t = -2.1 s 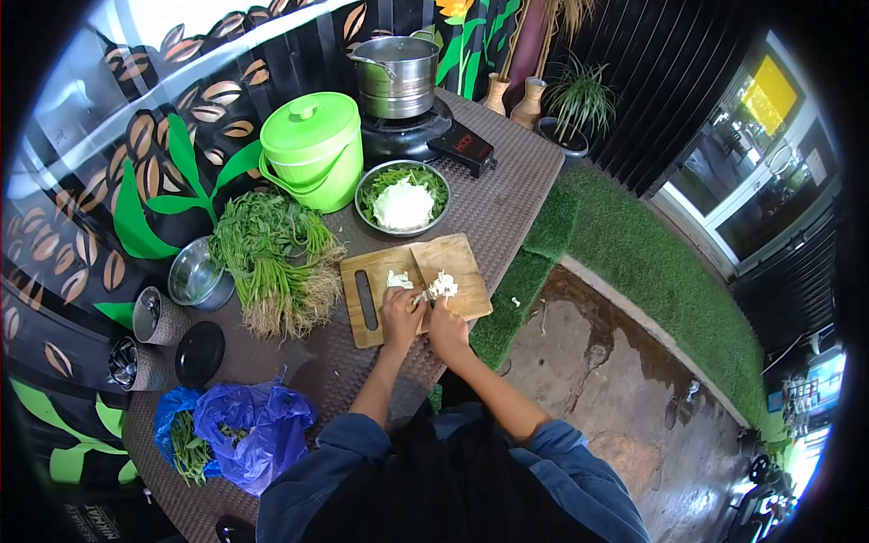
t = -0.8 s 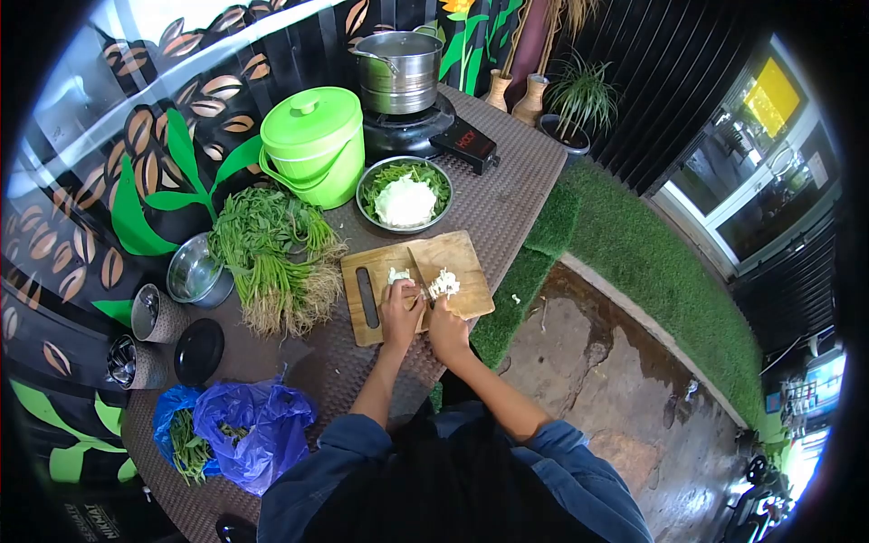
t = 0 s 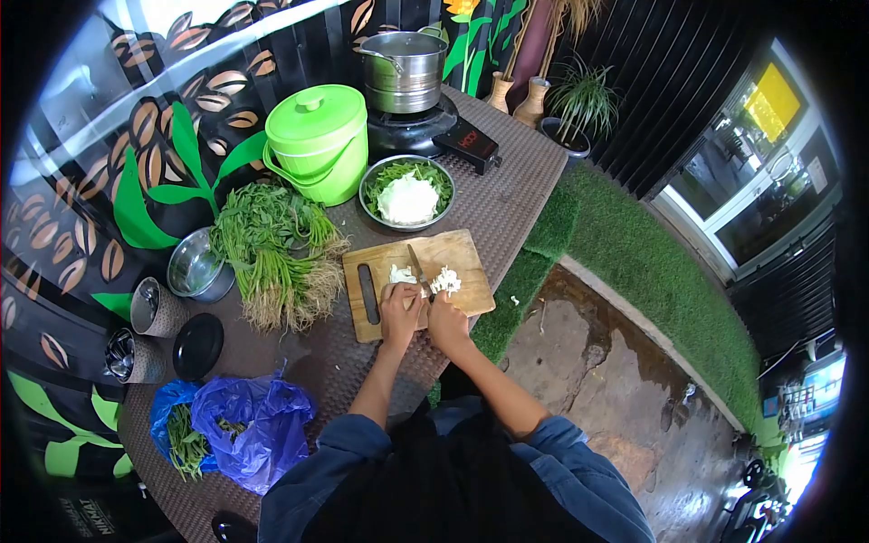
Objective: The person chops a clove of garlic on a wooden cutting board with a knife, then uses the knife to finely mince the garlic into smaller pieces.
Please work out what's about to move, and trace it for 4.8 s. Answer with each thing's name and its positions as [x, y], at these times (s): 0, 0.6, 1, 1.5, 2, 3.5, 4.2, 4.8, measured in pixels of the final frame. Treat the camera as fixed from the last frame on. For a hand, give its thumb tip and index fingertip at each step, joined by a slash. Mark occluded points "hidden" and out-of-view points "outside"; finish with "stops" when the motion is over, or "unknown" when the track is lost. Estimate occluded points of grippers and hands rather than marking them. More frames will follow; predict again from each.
kitchen knife: [420, 271] [418, 269] [418, 271] [417, 275] [416, 272] [437, 283] [428, 272] [428, 279]
sliced garlic clove pieces: [401, 274] [401, 274] [401, 274] [401, 274] [401, 274] [403, 278] [414, 290] [417, 296]
left hand: [418, 291]/[414, 288] [419, 295]/[413, 288] [418, 292]/[410, 283] [417, 292]/[409, 283] [416, 291]/[409, 284] [407, 277]/[408, 262] [417, 291]/[415, 276] [423, 291]/[422, 285]
right hand: [432, 308]/[442, 300] [429, 303]/[440, 301] [431, 305]/[441, 299] [428, 305]/[438, 303] [426, 305]/[438, 304] [451, 309]/[459, 306] [439, 305]/[448, 299] [437, 314]/[447, 309]

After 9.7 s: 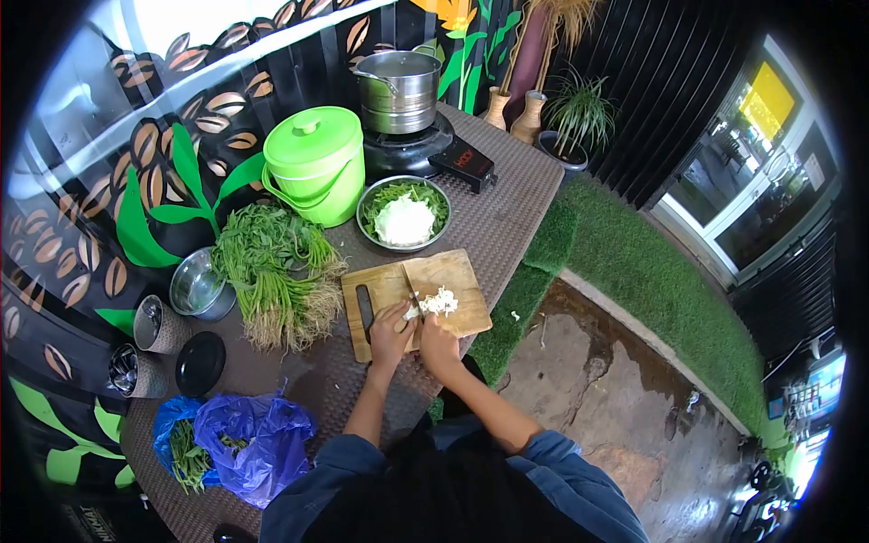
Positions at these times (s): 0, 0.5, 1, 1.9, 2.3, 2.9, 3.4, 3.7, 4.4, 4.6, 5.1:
kitchen knife: [413, 292] [416, 293] [414, 294] [412, 295] [409, 291] [412, 305] [412, 308] [420, 313] [418, 305] [417, 299] [416, 296]
right hand: [425, 324]/[435, 318] [432, 328]/[439, 319] [427, 330]/[437, 326] [421, 322]/[433, 320] [415, 322]/[430, 321] [433, 336]/[440, 332] [433, 338]/[439, 334] [439, 342]/[449, 337] [431, 339]/[444, 333] [437, 329]/[445, 320] [437, 326]/[442, 321]

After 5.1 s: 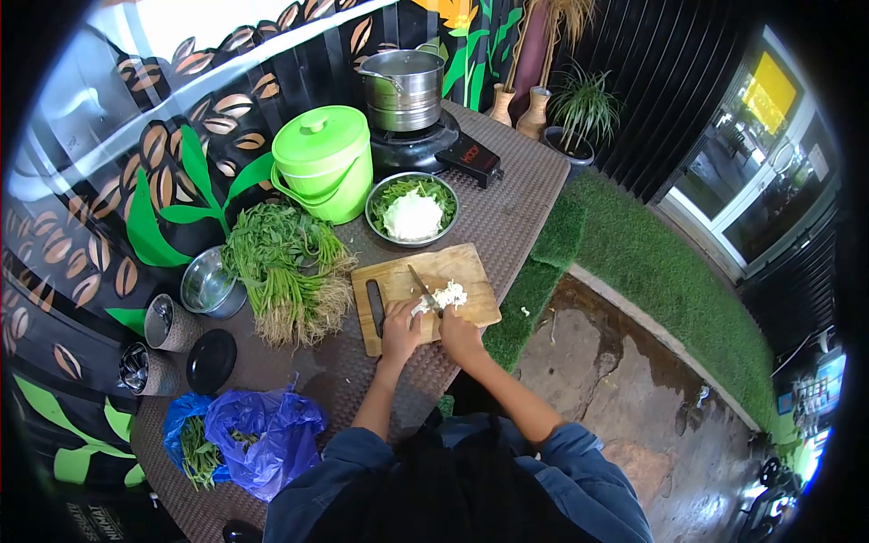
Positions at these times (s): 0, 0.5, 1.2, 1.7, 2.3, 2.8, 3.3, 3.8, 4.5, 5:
left hand: [420, 310]/[419, 298] [419, 311]/[418, 299] [418, 310]/[417, 299] [415, 310]/[415, 300] [412, 310]/[414, 299] [413, 310]/[410, 301] [414, 309]/[404, 305] stops
right hand: [447, 319]/[452, 314] [442, 325]/[449, 318] [436, 326]/[444, 318] [435, 333]/[442, 324] [432, 328]/[439, 319] [430, 325]/[437, 317] [433, 318]/[440, 309] [434, 320]/[441, 312] [432, 332]/[439, 324] [431, 329]/[438, 320]

